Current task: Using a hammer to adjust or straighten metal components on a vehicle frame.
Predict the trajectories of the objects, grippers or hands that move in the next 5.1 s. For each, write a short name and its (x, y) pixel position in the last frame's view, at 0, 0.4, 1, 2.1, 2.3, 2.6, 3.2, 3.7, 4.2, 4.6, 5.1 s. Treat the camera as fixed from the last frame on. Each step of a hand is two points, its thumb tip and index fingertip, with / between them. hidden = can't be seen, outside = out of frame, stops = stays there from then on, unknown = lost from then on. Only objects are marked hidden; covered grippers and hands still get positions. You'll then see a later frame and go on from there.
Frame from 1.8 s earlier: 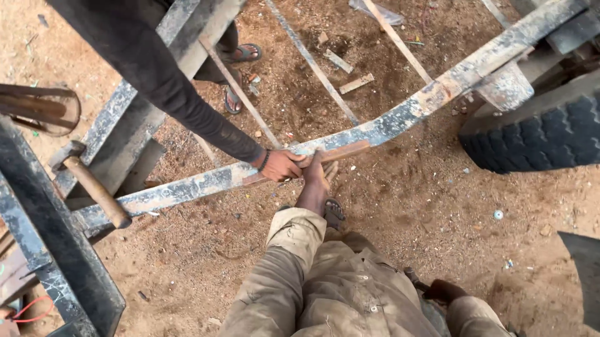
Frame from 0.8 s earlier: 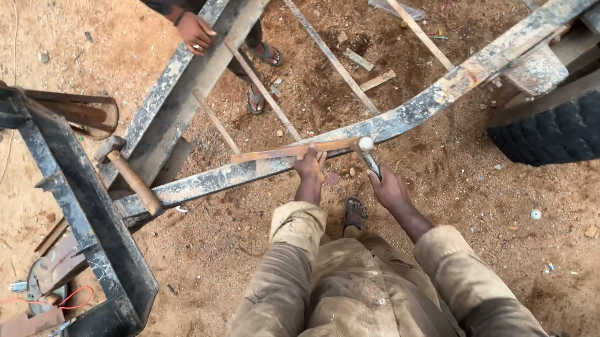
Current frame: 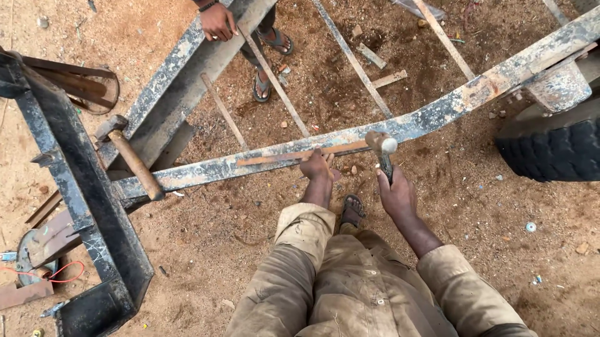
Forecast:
rusty angle iron strip: (304, 154) (302, 154) (292, 184) (300, 171) (295, 180) (209, 151) (198, 134) (194, 129) (192, 128) (195, 133) (189, 128)
ball-peen hammer with metal handle: (385, 165) (392, 184) (431, 246) (403, 240) (384, 233) (352, 217) (232, 137) (218, 129) (193, 115) (184, 102) (192, 101)
left hand: (318, 150)/(314, 153) (314, 157)/(314, 154) (282, 185)/(293, 184) (304, 211)/(305, 206) (298, 220)/(302, 215) (227, 178)/(235, 183) (206, 149)/(210, 150) (203, 143)/(205, 144) (201, 143)/(203, 147) (192, 135)/(200, 136) (189, 131)/(199, 133)
right hand: (381, 173)/(388, 175) (385, 192)/(388, 197) (428, 252)/(439, 261) (401, 248)/(411, 257) (380, 240)/(393, 245) (348, 225)/(361, 216) (231, 145)/(240, 149) (217, 134)/(223, 131) (193, 120)/(202, 117) (186, 111)/(192, 111) (190, 109)/(196, 108)

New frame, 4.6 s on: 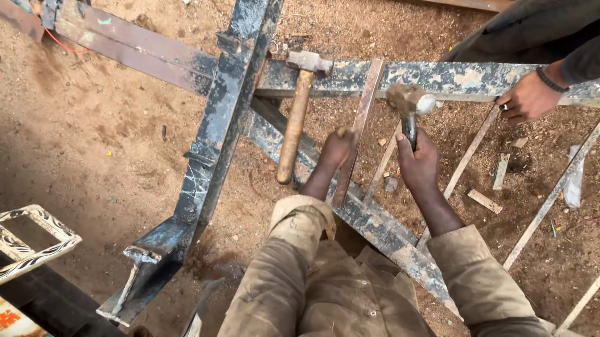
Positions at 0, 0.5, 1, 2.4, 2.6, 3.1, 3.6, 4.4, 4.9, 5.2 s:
rusty angle iron strip: (358, 131) (360, 123) (357, 124) (390, 127) (388, 125) (362, 147) (364, 128) stops
ball-peen hammer with metal handle: (410, 126) (411, 126) (395, 132) (409, 228) (409, 227) (409, 225) (390, 218) (386, 224) (391, 222) (385, 213)
left hand: (354, 130)/(357, 134) (356, 125)/(363, 137) (353, 126)/(360, 140) (362, 102)/(409, 123) (359, 104)/(405, 121) (369, 167)/(362, 156) (361, 146)/(358, 152) (358, 147)/(356, 145) (357, 144)/(355, 143) (357, 148)/(352, 147)
right hand: (399, 137)/(405, 148) (401, 133)/(404, 133) (387, 142)/(391, 139) (405, 236)/(407, 245) (405, 236)/(406, 243) (406, 234)/(406, 245) (386, 229)/(390, 229) (383, 232)/(392, 216) (383, 223)/(389, 216) (379, 222)/(387, 215)

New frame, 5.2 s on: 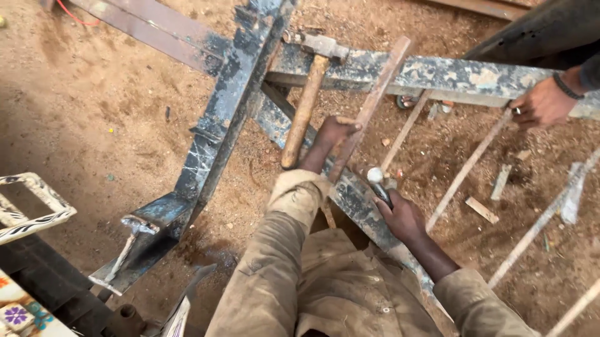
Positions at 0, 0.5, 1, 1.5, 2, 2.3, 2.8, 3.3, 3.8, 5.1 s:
rusty angle iron strip: (368, 109) (374, 100) (402, 83) (357, 112) (367, 110) (370, 107) (369, 108) (360, 125) (354, 155) (336, 218)
ball-peen hammer with metal handle: (381, 193) (391, 208) (387, 205) (384, 202) (387, 190) (398, 192) (402, 185) (397, 193) (406, 209) (405, 230)
left hand: (359, 128)/(354, 128) (376, 107)/(382, 109) (396, 80)/(403, 84) (349, 133)/(347, 133) (376, 89)/(378, 102) (378, 86)/(379, 104) (374, 87)/(377, 104) (367, 88)/(376, 105) (347, 111)/(347, 121) (278, 201)/(280, 195)
right hand: (374, 200)/(383, 195) (388, 218)/(393, 220) (384, 215)/(390, 217) (384, 216)/(388, 216) (382, 198)/(387, 194) (383, 193)/(390, 184) (392, 189)/(399, 189) (390, 202)/(394, 199) (393, 225)/(395, 223) (384, 245)/(381, 240)

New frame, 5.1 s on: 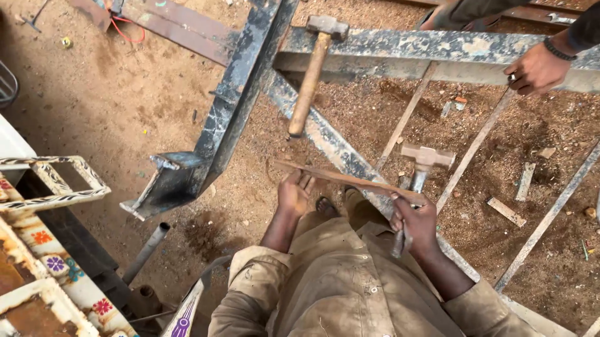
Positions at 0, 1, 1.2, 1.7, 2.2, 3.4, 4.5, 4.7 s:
rusty angle iron strip: (351, 181) (396, 196) (397, 199) (396, 197) (399, 191) (406, 197) (412, 192) (415, 195)
ball-peen hammer with metal handle: (416, 185) (424, 275) (423, 264) (422, 250) (429, 253) (441, 268) (452, 264) (451, 272)
left hand: (297, 169)/(299, 164) (363, 177)/(349, 182) (383, 182)/(388, 169) (386, 181)/(384, 178) (386, 180)/(387, 176) (394, 179)/(394, 174) (400, 179)/(401, 173) (403, 183)/(405, 178)
right hand: (396, 200)/(393, 197) (412, 282)/(406, 286) (415, 272)/(414, 276) (413, 259)/(422, 261) (418, 264)/(427, 265) (431, 273)/(443, 277) (444, 274)/(454, 278) (439, 281)/(446, 285)

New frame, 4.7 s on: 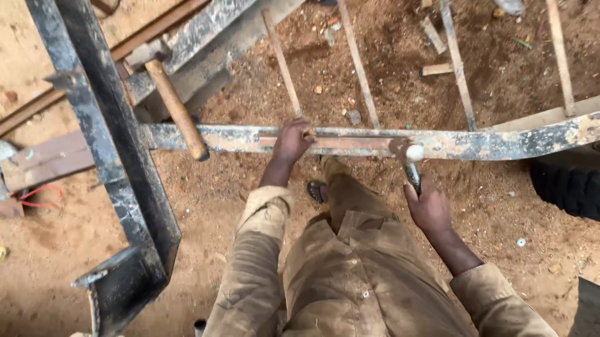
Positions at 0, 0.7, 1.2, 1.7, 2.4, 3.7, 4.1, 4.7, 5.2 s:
rusty angle iron strip: (334, 143) (337, 148) (336, 160) (314, 147) (381, 141) (393, 117) (394, 121) (391, 120) (392, 116)
ball-peen hammer with metal handle: (412, 173) (412, 179) (445, 224) (460, 252) (479, 229) (394, 144) (397, 147) (379, 153) (377, 150)
left hand: (317, 143)/(314, 138) (317, 154)/(313, 143) (295, 167)/(289, 167) (297, 139)/(293, 143) (372, 146)/(370, 133) (348, 130)/(346, 120) (346, 133)/(347, 123) (333, 140)/(329, 135) (333, 138)/(327, 134)
right hand: (409, 189)/(419, 186) (409, 196)/(412, 198) (444, 235)/(453, 240) (456, 252)/(468, 265) (477, 238)/(478, 247) (390, 155)/(398, 156) (391, 158)/(402, 159) (375, 162)/(387, 163) (372, 161)/(386, 148)

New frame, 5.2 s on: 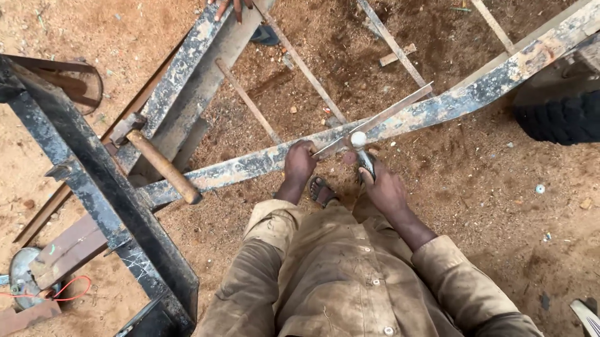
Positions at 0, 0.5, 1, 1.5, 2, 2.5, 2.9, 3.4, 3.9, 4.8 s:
rusty angle iron strip: (369, 124) (369, 128) (358, 137) (346, 145) (352, 140) (367, 130) (364, 133) (366, 137) (368, 138) (369, 142)
ball-peen hammer with metal handle: (364, 160) (381, 158) (387, 147) (388, 147) (401, 161) (384, 156) (373, 151) (373, 153) (371, 156) (412, 182)
left hand: (321, 158)/(314, 156) (318, 162)/(313, 158) (312, 175)/(307, 157) (305, 186)/(297, 184) (301, 171)/(302, 165) (315, 153)/(316, 151) (316, 152)/(314, 156) (310, 153)/(313, 157) (308, 156)/(314, 156) (320, 160)/(313, 150)
right hand: (362, 171)/(372, 156) (379, 166)/(388, 167) (384, 159)/(392, 153) (385, 158)/(396, 157) (397, 171)/(400, 175) (382, 168)/(389, 171) (373, 166)/(381, 163) (370, 161)/(380, 151) (372, 168)/(380, 162) (406, 190)/(406, 199)

